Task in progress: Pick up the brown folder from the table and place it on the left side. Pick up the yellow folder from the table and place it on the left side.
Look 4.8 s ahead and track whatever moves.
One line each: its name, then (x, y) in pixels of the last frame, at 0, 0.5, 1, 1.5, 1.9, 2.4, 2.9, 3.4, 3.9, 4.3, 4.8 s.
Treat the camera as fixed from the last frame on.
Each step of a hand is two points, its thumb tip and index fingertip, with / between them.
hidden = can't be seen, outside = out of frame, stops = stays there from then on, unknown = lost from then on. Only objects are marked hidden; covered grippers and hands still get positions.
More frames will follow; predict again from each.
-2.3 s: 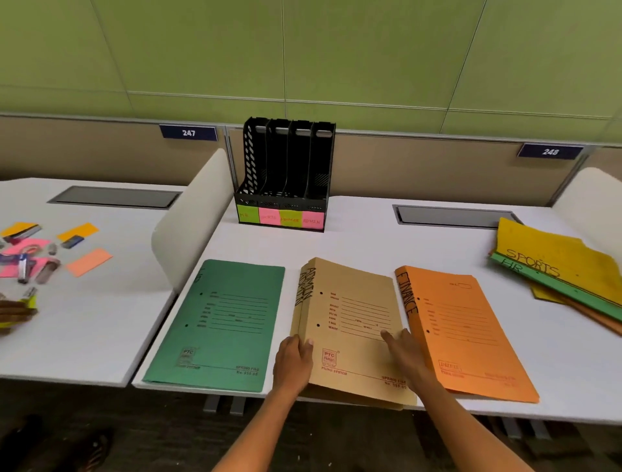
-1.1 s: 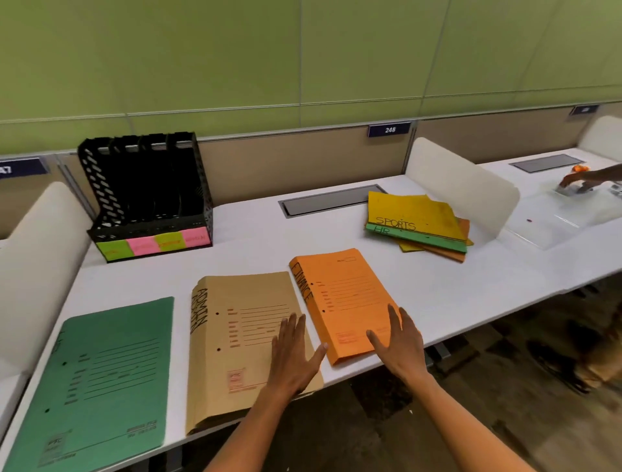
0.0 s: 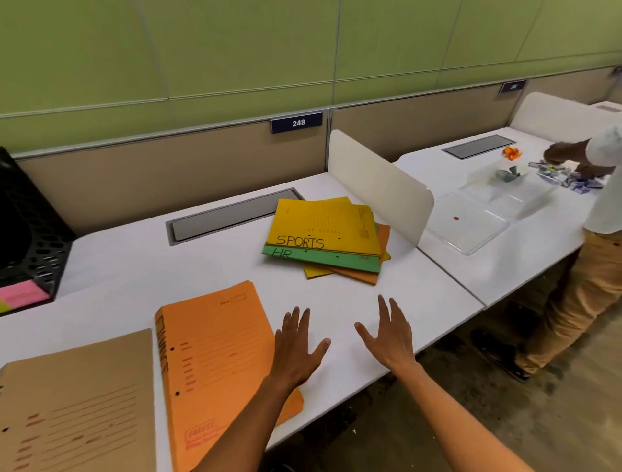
yellow SPORTS Deluxe folder: (324, 229) (324, 229) (324, 229) (324, 229) (324, 229) (324, 229) (324, 221) (320, 216) (318, 218) (317, 215) (305, 221)
left hand: (327, 337)/(305, 307) (332, 279)/(311, 260) (340, 254)/(323, 240) (338, 254)/(325, 245) (343, 250)/(325, 238) (343, 237)/(326, 233) (321, 229)/(317, 240) (328, 223)/(323, 238) (327, 227)/(320, 238) (328, 227)/(328, 232) (326, 216)/(311, 225)
right hand: (357, 322)/(383, 296) (355, 276)/(377, 256) (362, 242)/(377, 228) (373, 227)/(380, 224) (376, 233)/(375, 234) (381, 241)/(385, 240) (377, 239)/(378, 243) (366, 224)/(364, 230) (362, 227)/(362, 229) (353, 224)/(356, 226) (359, 233)/(356, 234)

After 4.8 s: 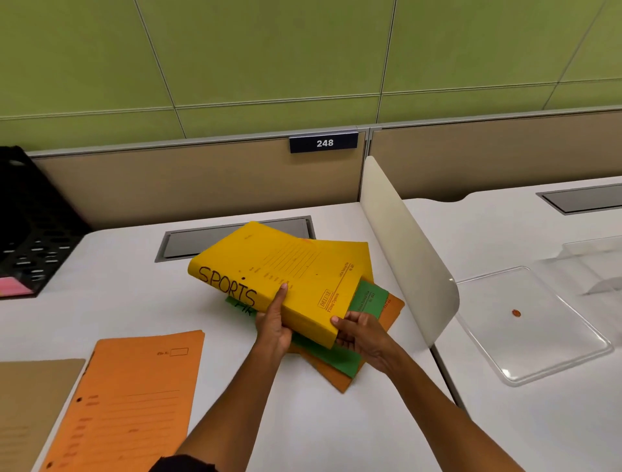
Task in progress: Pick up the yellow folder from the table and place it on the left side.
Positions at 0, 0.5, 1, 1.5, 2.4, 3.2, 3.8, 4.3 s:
yellow SPORTS Deluxe folder: (280, 277) (258, 308) (238, 357) (228, 418) (255, 423) (283, 415) (294, 410) (294, 410)
left hand: (290, 287)/(279, 288) (253, 335)/(240, 324) (213, 400)/(199, 380) (175, 464)/(183, 412) (212, 454)/(211, 415) (243, 446)/(232, 404) (213, 400)/(197, 388) (265, 347)/(243, 321)
right hand: (331, 320)/(329, 319) (288, 385)/(296, 386) (291, 443)/(297, 452) (361, 393)/(363, 397) (336, 351)/(336, 352) (356, 313)/(355, 314) (352, 312)/(359, 310) (352, 293)/(363, 284)

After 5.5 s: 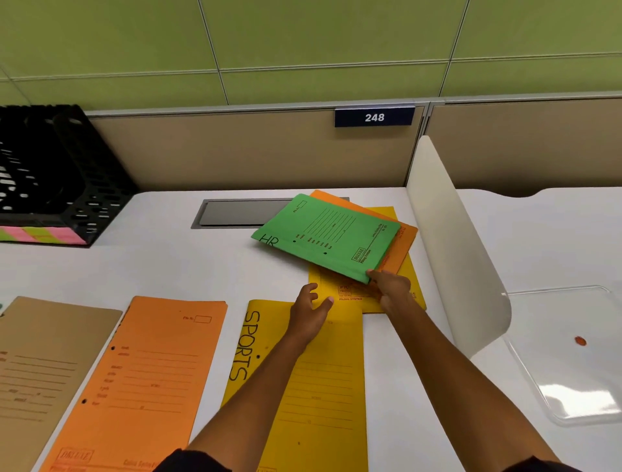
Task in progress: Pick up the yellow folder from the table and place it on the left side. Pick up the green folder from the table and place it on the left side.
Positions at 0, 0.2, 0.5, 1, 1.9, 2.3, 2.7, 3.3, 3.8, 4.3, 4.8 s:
green HR folder: (328, 236) (325, 244) (325, 269) (312, 289) (153, 411) (36, 454) outside outside outside outside outside
left hand: (330, 297)/(317, 284) (330, 280)/(307, 284) (327, 299)/(312, 298) (296, 338)/(283, 322) outside outside outside outside outside outside outside
right hand: (366, 274)/(374, 271) (353, 288)/(359, 285) (337, 331)/(338, 325) (389, 317)/(398, 314) (188, 426)/(211, 403) (63, 460)/(106, 426) (8, 403)/(36, 381) outside outside outside outside

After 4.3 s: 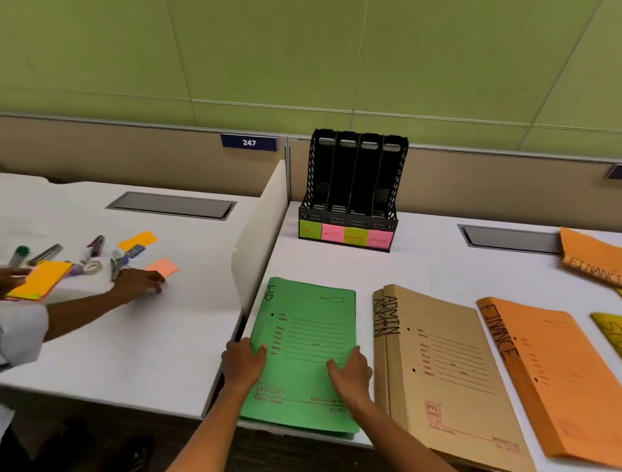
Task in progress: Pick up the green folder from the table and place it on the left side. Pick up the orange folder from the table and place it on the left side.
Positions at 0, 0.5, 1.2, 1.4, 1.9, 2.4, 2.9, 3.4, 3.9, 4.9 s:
green HR folder: (305, 348) (302, 334) stops
orange FINANCE folder: (593, 255) (593, 255) (593, 255) (593, 255) (593, 255) (593, 255) (593, 255) (593, 255) outside outside
left hand: (264, 346)/(254, 352) (282, 349)/(261, 329) (459, 354)/(429, 323) (542, 378)/(506, 338) outside outside outside outside outside/(611, 271) outside
right hand: (327, 360)/(350, 349) (332, 359)/(352, 330) (529, 386)/(562, 359) outside outside outside outside outside outside outside

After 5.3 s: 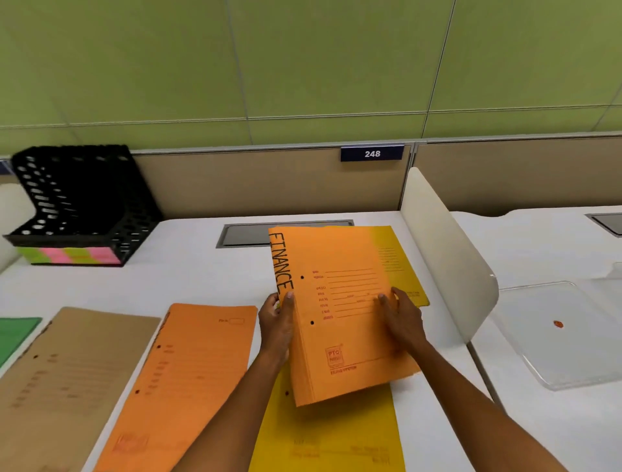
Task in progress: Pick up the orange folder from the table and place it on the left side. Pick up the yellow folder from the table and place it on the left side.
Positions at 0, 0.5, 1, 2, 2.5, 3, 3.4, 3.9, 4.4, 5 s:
orange FINANCE folder: (340, 309) (301, 372) (259, 369) (210, 373) (201, 363) stops
yellow SPORTS PTC folder: (397, 263) (397, 263) (397, 263) (397, 263) (397, 263) (397, 263) (397, 263) (397, 263) (397, 263) (370, 264)
left hand: (294, 292)/(295, 291) (248, 370)/(225, 341) (190, 356)/(186, 332) (137, 376)/(141, 355) (143, 373)/(121, 338) (201, 367)/(193, 328) (277, 341)/(267, 309) (332, 303)/(317, 283) (349, 286)/(330, 271) (349, 267)/(333, 259)
right hand: (381, 295)/(393, 289) (342, 363)/(351, 359) (288, 356)/(300, 352) (206, 375)/(234, 368) (194, 390)/(236, 370) (228, 380)/(284, 344) (329, 336)/(365, 316) (394, 302)/(421, 291) (393, 294)/(416, 287) (389, 295)/(408, 292)

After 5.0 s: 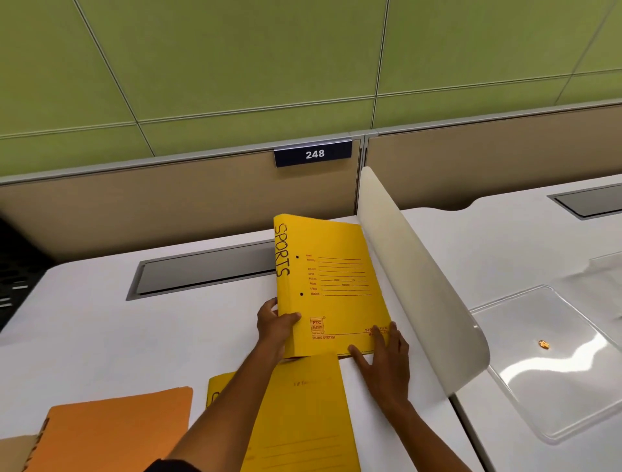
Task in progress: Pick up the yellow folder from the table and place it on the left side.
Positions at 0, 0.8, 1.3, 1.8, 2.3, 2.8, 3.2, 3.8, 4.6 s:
yellow SPORTS PTC folder: (328, 286) (320, 271) (300, 366) outside outside outside outside stops
left hand: (300, 313)/(279, 300) (255, 300)/(259, 297) (202, 405)/(219, 402) outside outside outside outside outside outside
right hand: (352, 346)/(375, 330) (358, 302)/(383, 290) (356, 398)/(377, 381) outside outside outside outside outside outside

